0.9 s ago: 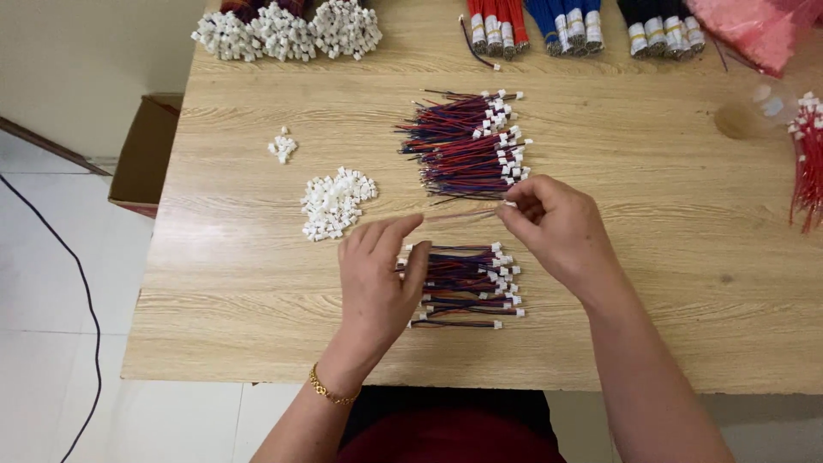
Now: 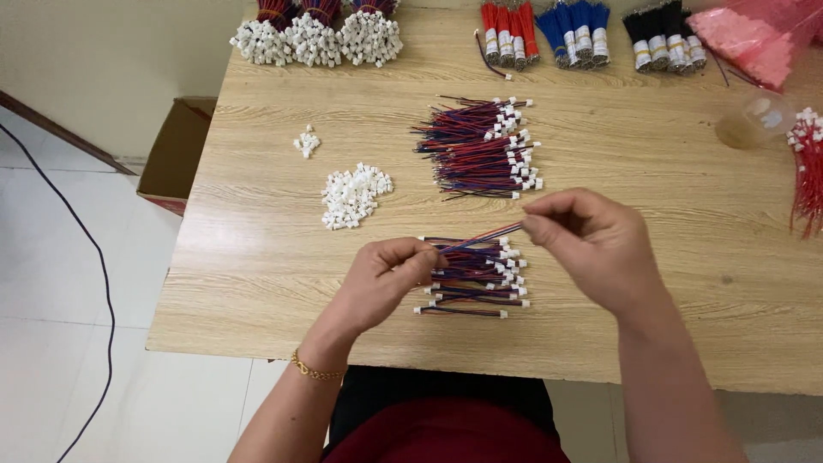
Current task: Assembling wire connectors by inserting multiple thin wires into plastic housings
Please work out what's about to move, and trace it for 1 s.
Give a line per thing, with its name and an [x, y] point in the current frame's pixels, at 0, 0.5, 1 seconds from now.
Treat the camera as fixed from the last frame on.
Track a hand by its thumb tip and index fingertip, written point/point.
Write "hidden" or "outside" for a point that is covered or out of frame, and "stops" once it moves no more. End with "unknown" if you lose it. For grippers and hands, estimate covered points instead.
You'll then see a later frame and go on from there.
red and blue wire set with white connector: [482, 238] [465, 252] [459, 242]
left hand: [436, 256]/[447, 260] [446, 260]/[453, 267] [440, 247]/[446, 243]
right hand: [525, 225]/[528, 209] [464, 251]/[464, 247] [474, 247]/[479, 259]

